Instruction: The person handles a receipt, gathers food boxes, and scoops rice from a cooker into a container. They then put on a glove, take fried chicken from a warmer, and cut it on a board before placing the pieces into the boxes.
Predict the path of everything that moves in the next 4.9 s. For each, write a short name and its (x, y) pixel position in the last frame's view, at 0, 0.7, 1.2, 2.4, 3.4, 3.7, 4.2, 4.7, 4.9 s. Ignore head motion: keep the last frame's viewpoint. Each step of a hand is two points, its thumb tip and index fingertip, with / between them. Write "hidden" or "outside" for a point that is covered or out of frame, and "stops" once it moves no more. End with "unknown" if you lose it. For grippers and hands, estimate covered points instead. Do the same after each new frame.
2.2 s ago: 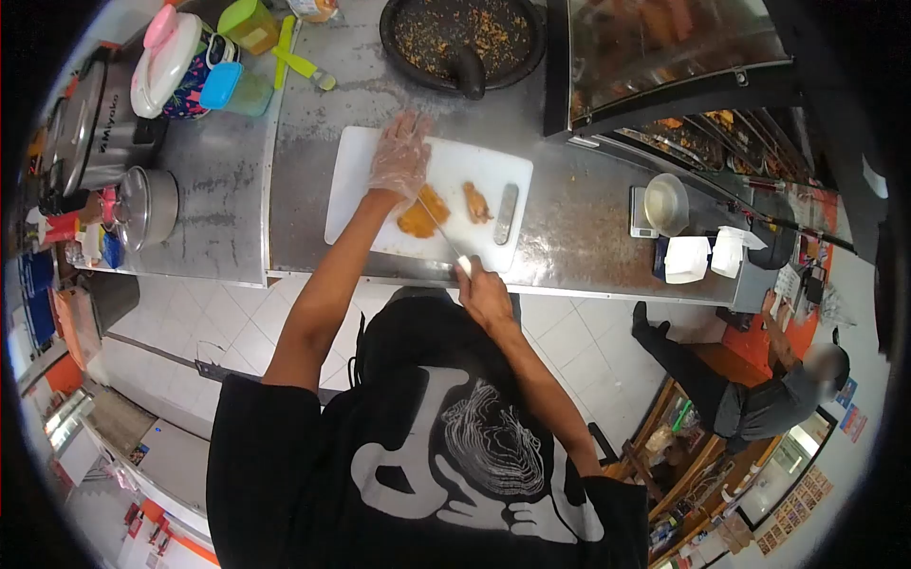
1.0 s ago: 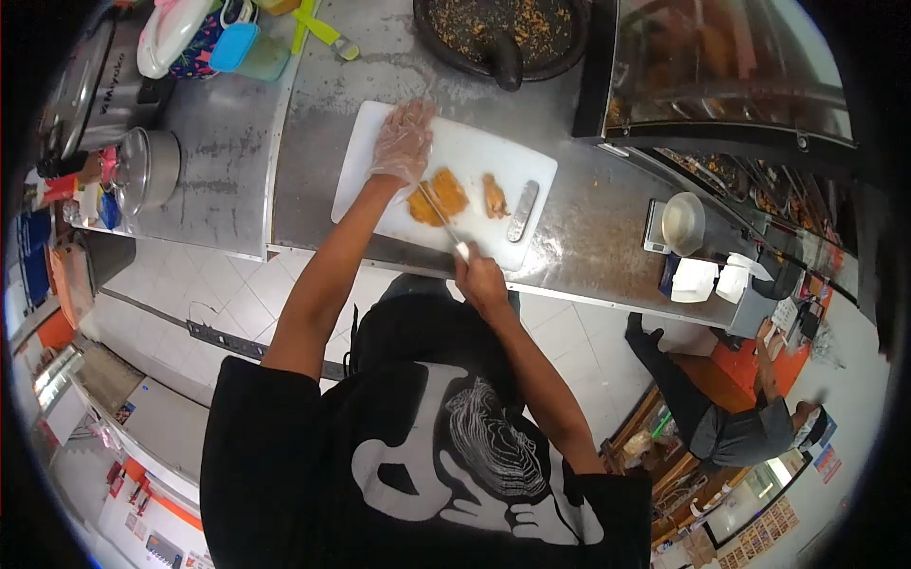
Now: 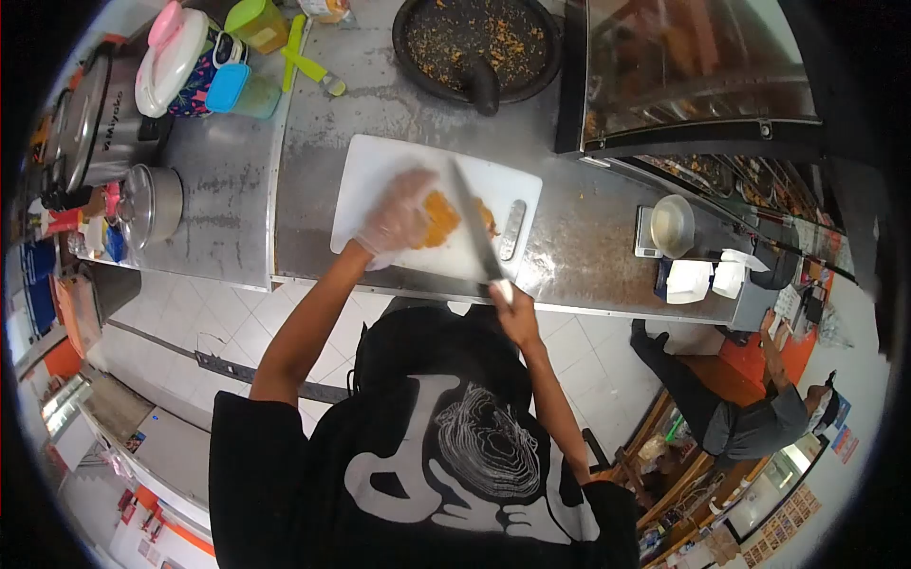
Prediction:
large knife with white handle: (478, 235) (466, 253) (496, 261) (616, 278) (672, 364) (679, 346) (677, 327) stops
breaded fried chicken cutlet: (434, 219) (408, 218) (394, 212) (418, 230) (692, 275) stops
left hand: (430, 214)/(431, 171) (427, 230)/(411, 199) (420, 219)/(405, 212) (442, 233)/(425, 217) (702, 279)/(695, 266) (721, 260)/(717, 251) (803, 185)/(797, 161) (792, 66)/(782, 36) (808, 68)/(793, 36)
right hand: (494, 288)/(495, 285) (489, 307)/(493, 296) (513, 314)/(512, 306) (626, 325)/(619, 319) (650, 394)/(641, 400) (659, 379)/(648, 384) (661, 367)/(652, 375) stops

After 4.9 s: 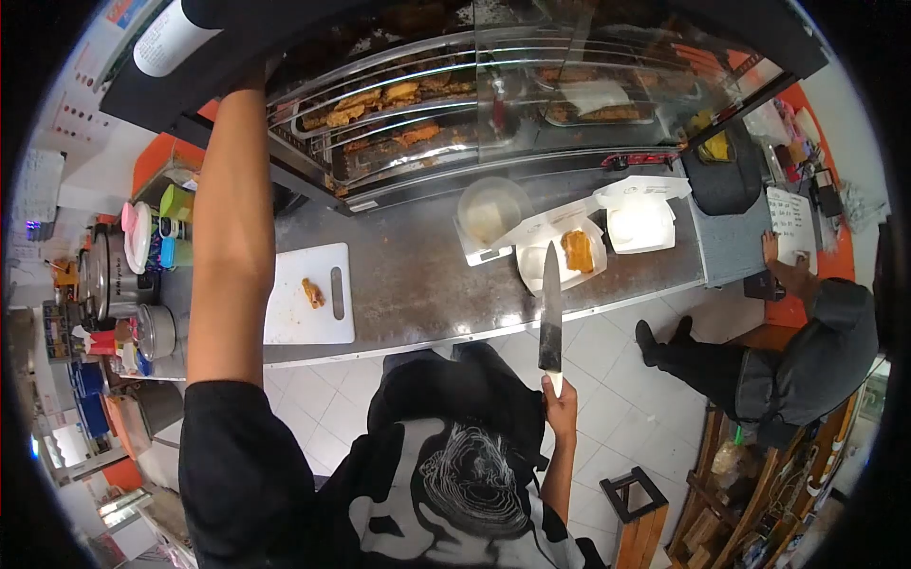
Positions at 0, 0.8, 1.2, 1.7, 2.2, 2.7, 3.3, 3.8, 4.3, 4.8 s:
large knife with white handle: (551, 316) (523, 302) (384, 292) (267, 306) (282, 312) (274, 316) (268, 321) (262, 327) (265, 322) (313, 323)
breaded fried chicken cutlet: hidden (282, 155) (277, 317) (278, 312) stops
left hand: outside (260, 172)/(268, 146) (271, 316)/(271, 313) (234, 280)/(229, 269) (270, 269)/(265, 248) (262, 276)/(257, 255) (256, 285)/(248, 266) (245, 286)/(234, 266) (255, 281)/(242, 264) (281, 306)/(269, 289)
right hand: (546, 377)/(544, 390) (527, 365)/(527, 377) (422, 344)/(432, 344) (297, 330)/(309, 325) (306, 333)/(319, 327) (299, 335)/(311, 329) (297, 341)/(307, 333) (288, 344)/(300, 341) (290, 337)/(302, 334) (348, 359)/(357, 348)

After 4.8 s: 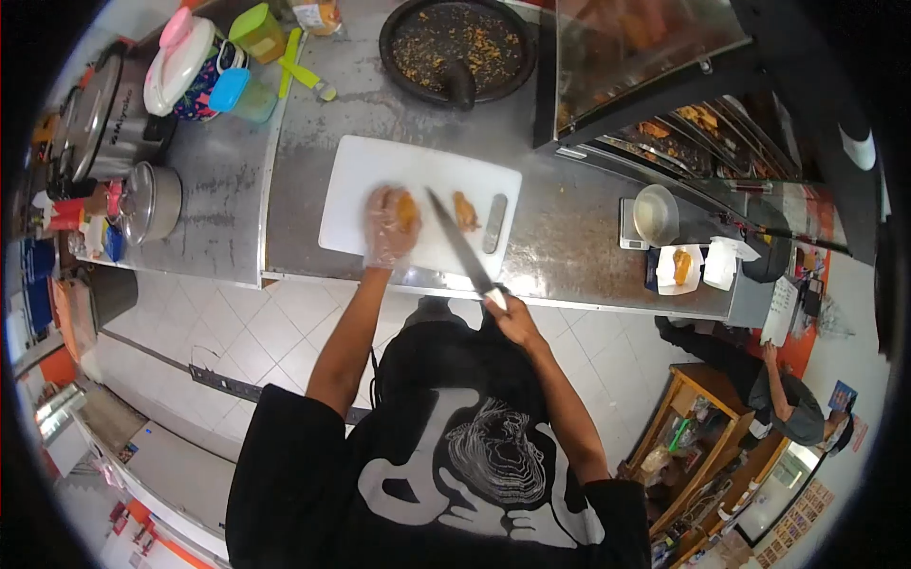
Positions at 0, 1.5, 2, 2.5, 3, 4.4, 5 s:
large knife with white handle: (464, 250) (722, 329) (663, 295) (463, 183) (469, 172) stops
breaded fried chicken cutlet: (403, 212) (722, 263) stops
left hand: (419, 216)/(409, 189) (745, 278)/(745, 262) (682, 264)/(667, 237) (424, 270)/(410, 250) (398, 215)/(386, 199) (479, 165)/(471, 140) (592, 259)/(593, 248)
right hand: (488, 300)/(492, 289) (706, 353)/(696, 358) (668, 335)/(660, 328) (506, 208)/(511, 198) (459, 281)/(465, 215) (589, 251)/(597, 235) (556, 380)/(532, 378)

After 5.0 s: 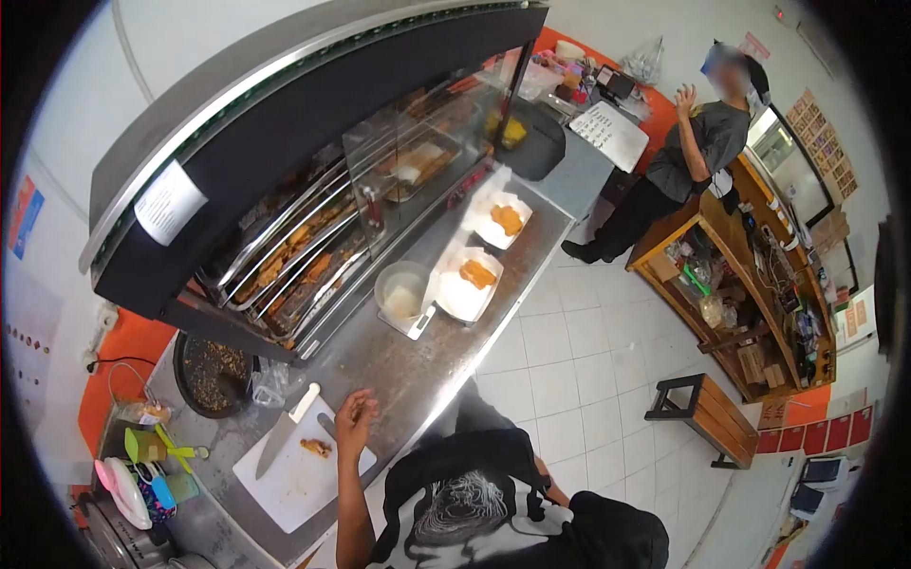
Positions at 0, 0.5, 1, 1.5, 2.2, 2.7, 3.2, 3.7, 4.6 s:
sliding glass warmer door: (413, 156) (413, 156) (400, 153) (380, 183) (301, 242) (290, 257) (293, 249) stops
left hand: (370, 402)/(368, 392) (381, 410)/(378, 402) (373, 446)/(369, 440) (381, 433)/(378, 427) (374, 430)/(371, 423) (351, 427)/(350, 419) (247, 408)/(233, 384) (165, 325)/(137, 260) (287, 181)/(254, 148)
right hand: (520, 439)/(510, 455) (450, 247)/(443, 241) (381, 224)/(384, 206) (363, 238)/(368, 220) (303, 340)/(289, 293) (289, 376)/(263, 352) (391, 375)/(381, 369) (513, 475)/(510, 469) (549, 454)/(546, 452)

